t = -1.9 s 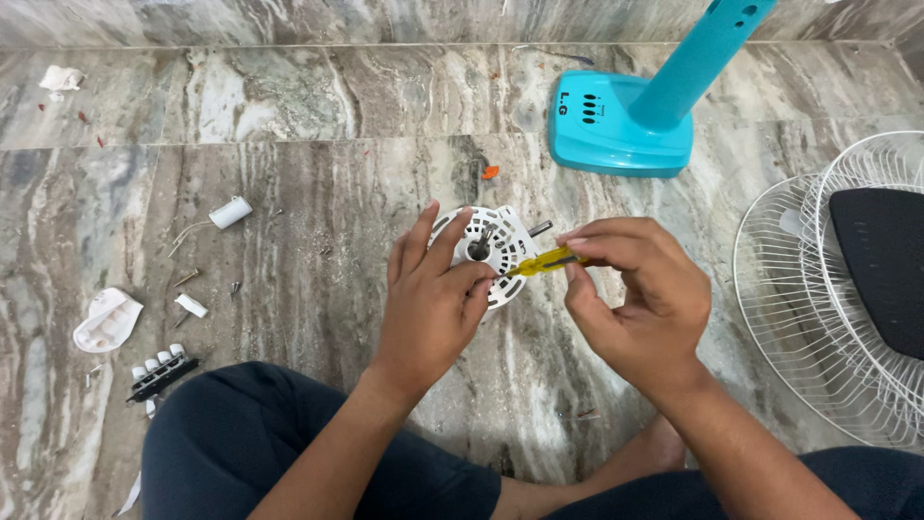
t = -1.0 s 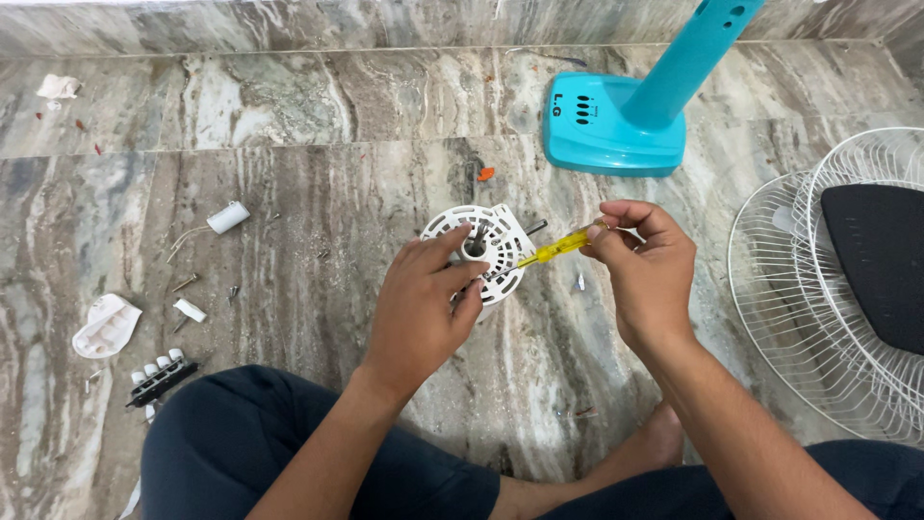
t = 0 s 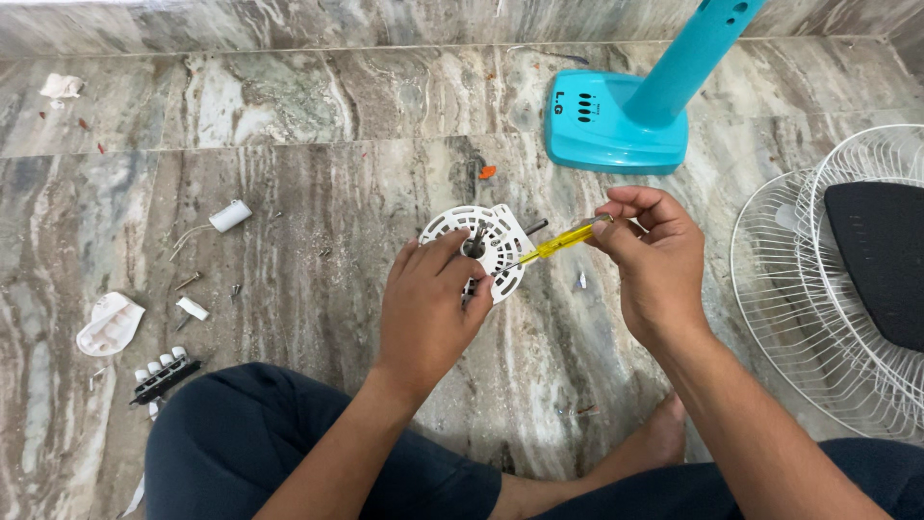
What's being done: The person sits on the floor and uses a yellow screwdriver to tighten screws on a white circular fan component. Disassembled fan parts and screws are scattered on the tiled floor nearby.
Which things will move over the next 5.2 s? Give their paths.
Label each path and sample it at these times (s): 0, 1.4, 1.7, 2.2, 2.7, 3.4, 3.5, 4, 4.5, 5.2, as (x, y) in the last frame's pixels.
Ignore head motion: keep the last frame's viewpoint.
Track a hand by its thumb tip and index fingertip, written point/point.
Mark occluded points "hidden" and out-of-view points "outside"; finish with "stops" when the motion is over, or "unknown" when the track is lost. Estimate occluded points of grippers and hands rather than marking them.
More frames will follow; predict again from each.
yellow screwdriver: (557, 243) (567, 235) (555, 243) (552, 246) (555, 250) (516, 334) (516, 336) (488, 338) (400, 357) (355, 343)
small metal screw: (494, 274) (494, 273) (495, 275) (494, 274) (495, 275) (507, 275) (506, 276) (493, 277) (402, 295) (335, 302)
left hand: (486, 283)/(478, 273) (489, 289)/(486, 268) (485, 286)/(486, 269) (487, 280)/(481, 271) (486, 286)/(486, 268) (495, 283)/(495, 271) (497, 282)/(494, 271) (484, 283)/(484, 270) (394, 299)/(398, 295) (316, 299)/(321, 284)
right hand: (601, 226)/(611, 196) (611, 221)/(630, 187) (587, 231)/(604, 195) (583, 239)/(602, 201) (589, 233)/(603, 195) (518, 281)/(504, 275) (518, 285)/(502, 280) (502, 286)/(493, 289) (413, 305)/(406, 310) (341, 303)/(345, 304)

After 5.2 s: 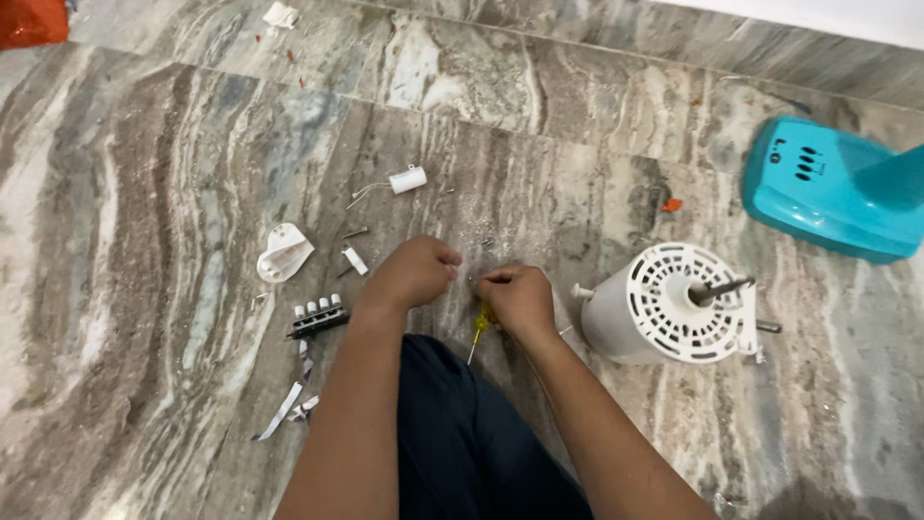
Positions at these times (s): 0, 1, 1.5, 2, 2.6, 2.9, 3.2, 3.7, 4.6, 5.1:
yellow screwdriver: (481, 324) (593, 297) (762, 301) (763, 302) (758, 301) (752, 299) (741, 303) (738, 309) (738, 305) (746, 305)
white circular fan motor housing: (670, 305) (670, 305) (636, 289) (673, 295) stops
left hand: (453, 272)/(458, 259) (443, 249)/(444, 228) (654, 330)/(619, 255) (662, 321)/(639, 260) (685, 347)/(666, 264) (681, 343)/(663, 263) stops
right hand: (479, 283)/(480, 284) (618, 313)/(615, 277) (783, 300)/(829, 251) (777, 316)/(816, 274) (767, 315)/(804, 279) (759, 315)/(793, 276) (746, 317)/(775, 280) (744, 317)/(769, 300) (738, 308)/(744, 281) (736, 309)/(761, 286)

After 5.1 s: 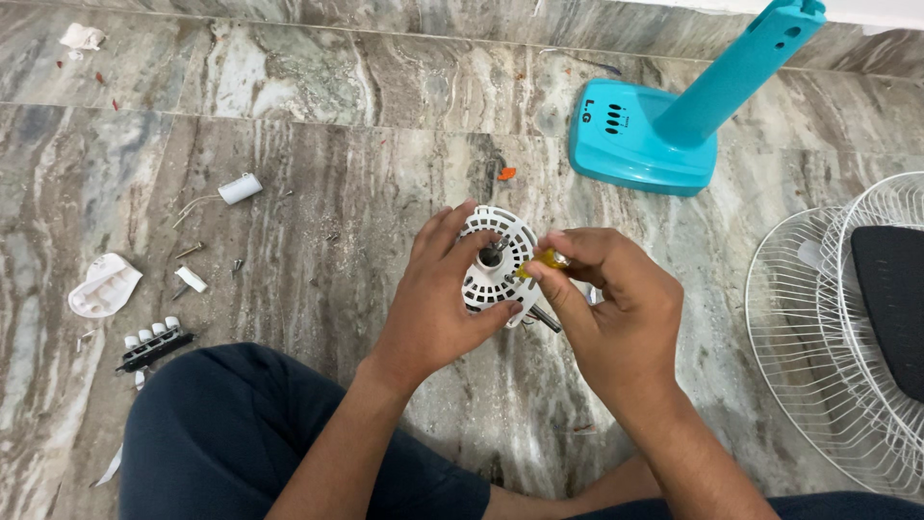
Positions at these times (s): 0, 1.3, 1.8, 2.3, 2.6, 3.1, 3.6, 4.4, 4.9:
right hand: (534, 269)/(550, 241) (548, 262)/(583, 247) (528, 268)/(561, 263) (536, 267)/(544, 238) (553, 258)/(547, 207) (537, 268)/(537, 221) (556, 257)/(569, 234) (536, 256)/(546, 229) (540, 252)/(537, 224)

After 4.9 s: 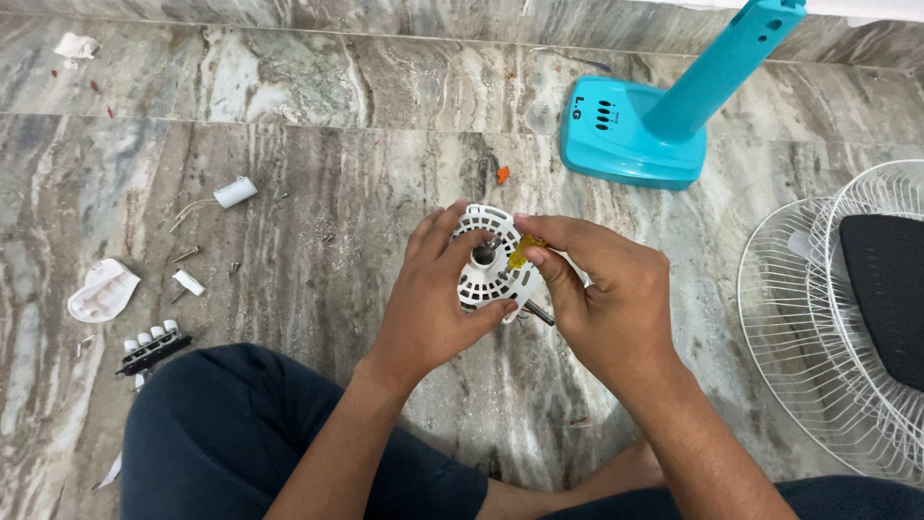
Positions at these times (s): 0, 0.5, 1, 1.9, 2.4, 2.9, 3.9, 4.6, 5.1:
right hand: (529, 250)/(525, 222) (533, 252)/(529, 218) (502, 279)/(508, 239) (522, 263)/(531, 228) (532, 251)/(533, 222) (522, 256)/(530, 216) (503, 266)/(509, 228) (539, 244)/(550, 222) (537, 252)/(563, 233)

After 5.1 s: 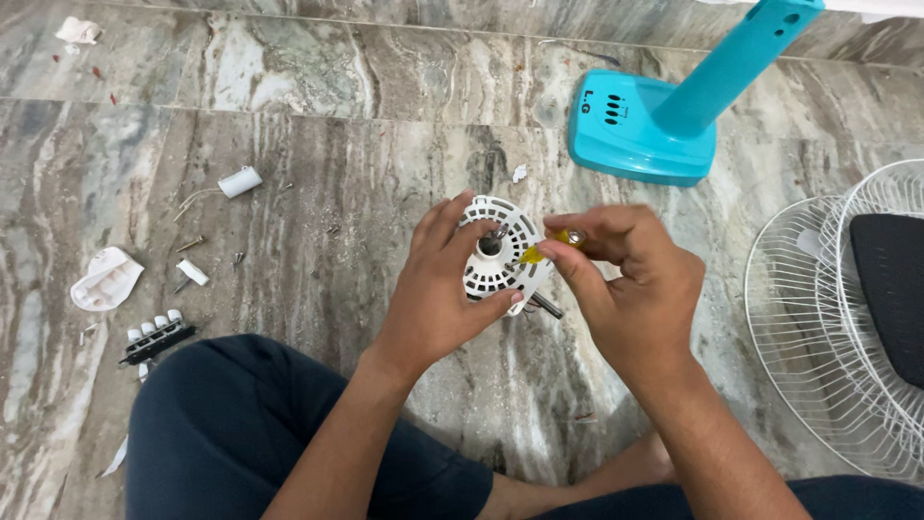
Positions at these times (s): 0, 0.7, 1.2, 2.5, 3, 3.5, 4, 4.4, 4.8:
right hand: (548, 244)/(575, 225) (537, 241)/(538, 219) (532, 251)/(546, 223) (548, 238)/(555, 216) (525, 262)/(530, 234) (550, 241)/(544, 211) (553, 242)/(557, 217) (558, 233)/(555, 203) (544, 249)/(547, 221)

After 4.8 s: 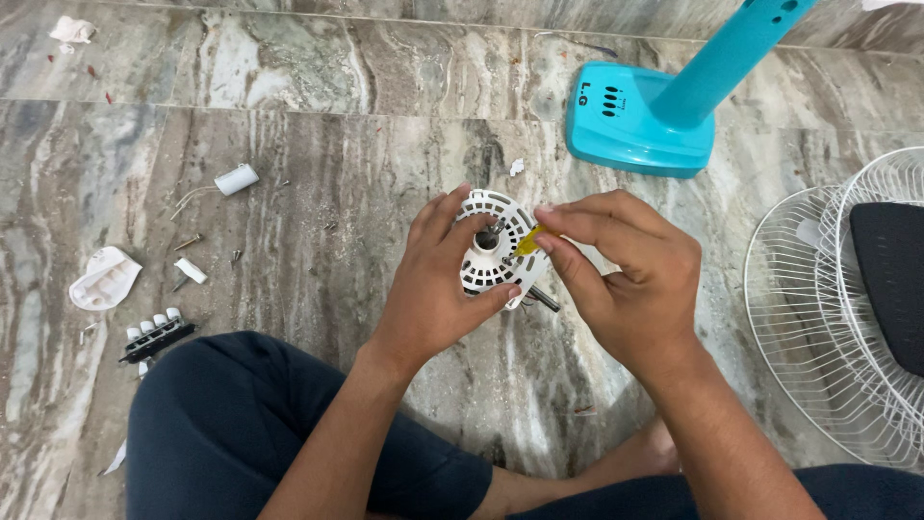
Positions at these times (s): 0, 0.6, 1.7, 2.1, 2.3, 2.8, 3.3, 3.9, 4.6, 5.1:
left hand: (514, 291)/(487, 219) (516, 291)/(490, 217) (516, 291)/(489, 218) (515, 290)/(489, 217) (511, 271)/(487, 217) (499, 251)/(491, 224) (488, 242)/(489, 226) stops
right hand: (540, 242)/(543, 213) (534, 250)/(539, 215) (556, 229)/(548, 194) (543, 242)/(545, 203) (552, 238)/(556, 198) (532, 258)/(535, 222) (546, 244)/(548, 210) (542, 251)/(549, 221) (548, 247)/(550, 219) (549, 245)/(552, 217)

